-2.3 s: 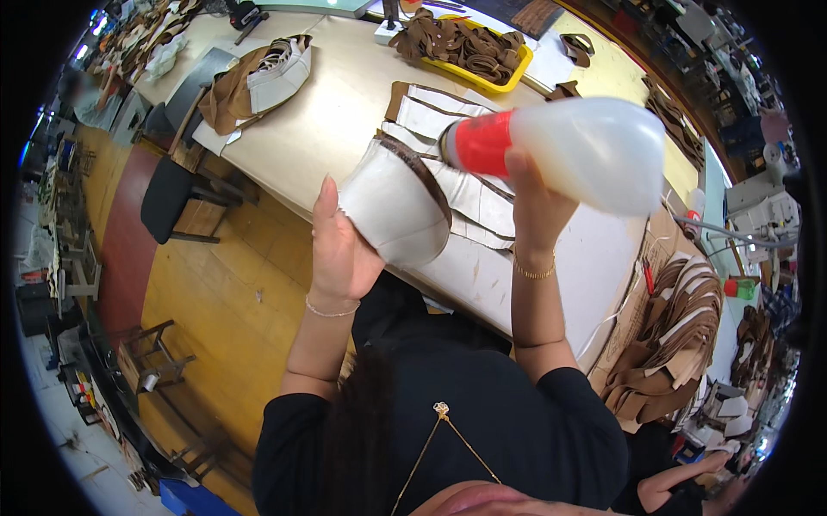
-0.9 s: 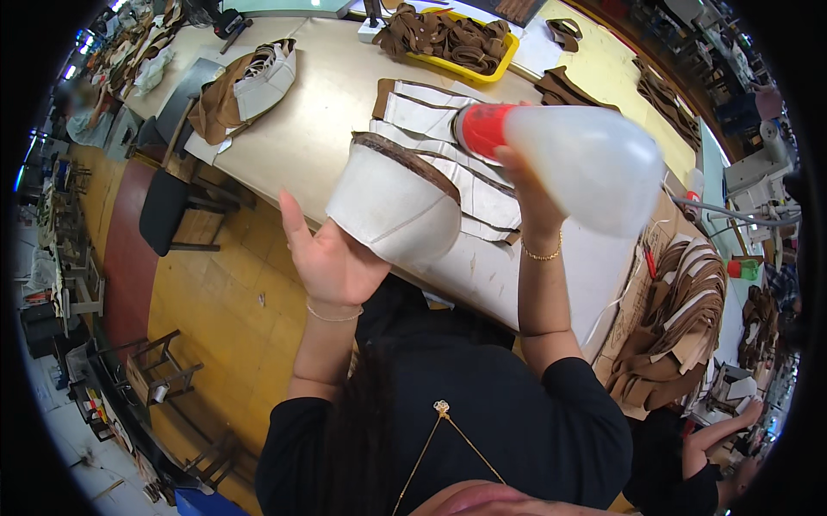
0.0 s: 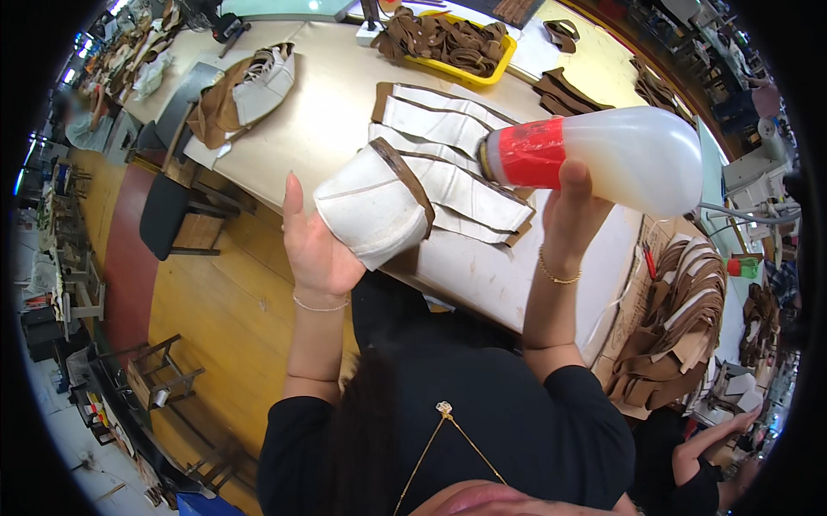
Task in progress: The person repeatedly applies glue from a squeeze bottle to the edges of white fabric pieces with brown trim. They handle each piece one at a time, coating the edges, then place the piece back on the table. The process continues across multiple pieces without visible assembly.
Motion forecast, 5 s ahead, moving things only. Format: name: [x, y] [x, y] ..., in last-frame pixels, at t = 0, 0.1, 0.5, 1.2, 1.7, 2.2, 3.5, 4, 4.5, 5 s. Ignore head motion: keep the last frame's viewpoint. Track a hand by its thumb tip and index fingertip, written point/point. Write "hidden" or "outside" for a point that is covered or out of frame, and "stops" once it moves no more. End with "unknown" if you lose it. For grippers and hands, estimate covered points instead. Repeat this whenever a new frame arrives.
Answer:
translucent glue bottle with red band: [597, 157] [575, 204] [542, 197] [512, 212] [538, 179] [550, 202] [603, 202] [549, 131] [532, 218] [515, 245]
white fabric piece with brown trim: [375, 206] [377, 206] [385, 216] [390, 172] [390, 183] [396, 205] [371, 206] [387, 223] [388, 184] [383, 180]
left hand: [283, 179]/[376, 159] [293, 184]/[378, 161] [298, 192]/[386, 175] [303, 179]/[423, 157] [294, 191]/[409, 155] [291, 187]/[396, 166] [273, 187]/[373, 162] [285, 206]/[378, 180] [296, 184]/[409, 156] [294, 181]/[397, 159]
right hand: [559, 165]/[577, 131] [509, 205]/[531, 154] [472, 188]/[487, 152] [440, 212]/[455, 175] [459, 214]/[466, 179] [481, 204]/[501, 159] [545, 218]/[584, 158] [488, 155]/[506, 132] [448, 221]/[464, 169] [435, 244]/[451, 182]

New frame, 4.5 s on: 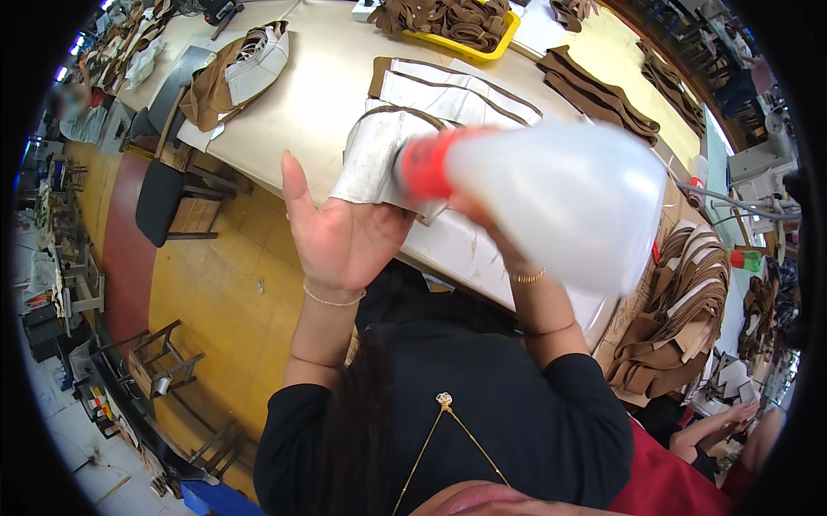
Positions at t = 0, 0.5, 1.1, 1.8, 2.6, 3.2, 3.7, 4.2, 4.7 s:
translucent glue bottle with red band: [536, 193] [518, 222] [571, 173] [576, 153] [533, 123] [538, 105] [419, 133] [261, 147] [108, 114]
white fabric piece with brown trim: [380, 157] [375, 154] [398, 164] [391, 181] [372, 191] [364, 209] [309, 228] [211, 194] [88, 179]
left hand: [281, 162]/[402, 127] [279, 158]/[390, 132] [290, 158]/[404, 129] [272, 172]/[390, 140] [268, 189]/[359, 149] [371, 276]/[374, 188] [316, 289]/[329, 204] [169, 226]/[224, 159] [64, 221]/[97, 145]
right hand: [445, 196]/[462, 139] [431, 221]/[447, 154] [481, 171]/[479, 136] [490, 153]/[515, 116] [465, 151]/[479, 111] [451, 145]/[473, 106] [356, 183]/[368, 133] [230, 193]/[226, 152] [91, 183]/[109, 130]

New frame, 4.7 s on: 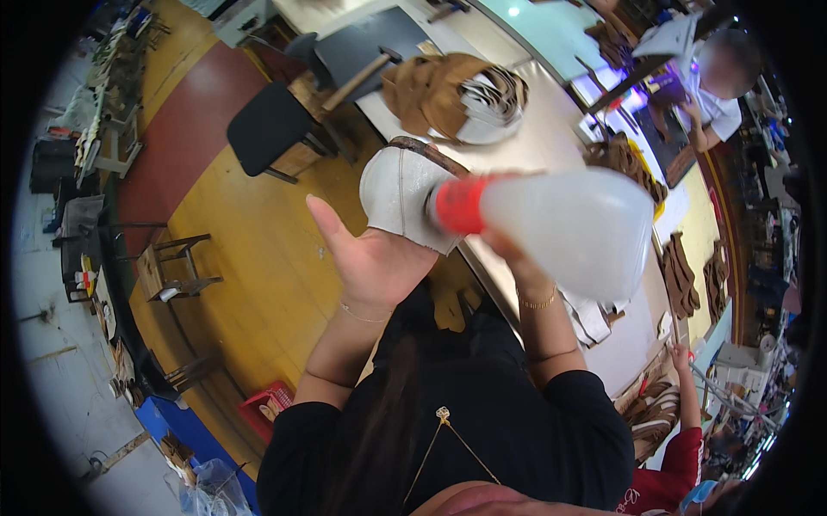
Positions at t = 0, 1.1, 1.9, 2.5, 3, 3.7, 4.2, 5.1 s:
translucent glue bottle with red band: [545, 222] [591, 43] [583, 135] [575, 190] [574, 178] [571, 128] [634, 181] [538, 79]
white fabric piece with brown trim: [404, 193] hidden [487, 49] [521, 75] [529, 68] [526, 50] [532, 10] [532, 34]
right hand: [460, 246]/[484, 183] [527, 29]/[556, 20] [544, 85]/[581, 94] [549, 139]/[588, 163] [550, 124]/[590, 149] [540, 87]/[571, 91] [607, 135]/[639, 168] [517, 50]/[569, 60]

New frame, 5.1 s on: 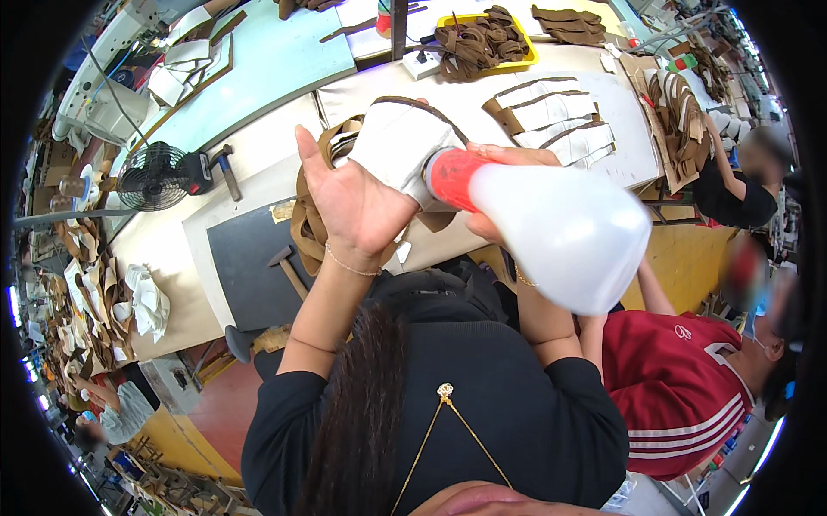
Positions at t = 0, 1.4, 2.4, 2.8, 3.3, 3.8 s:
translucent glue bottle with red band: [536, 217] [511, 176] [596, 77] [568, 52] [556, 81] [525, 138]
white fabric piece with brown trim: [403, 146] [428, 142] [544, 81] [538, 73] [524, 72] [524, 72]
left hand: [294, 130]/[406, 99] [297, 136]/[371, 93] [506, 130]/[483, 106] [520, 121]/[502, 109] [432, 136]/[428, 128] [381, 130]/[368, 131]
right hand: [465, 204]/[493, 139] [524, 199]/[484, 172] [600, 77]/[591, 85] [567, 53]/[570, 64] [562, 79]/[537, 78] [530, 144]/[504, 135]

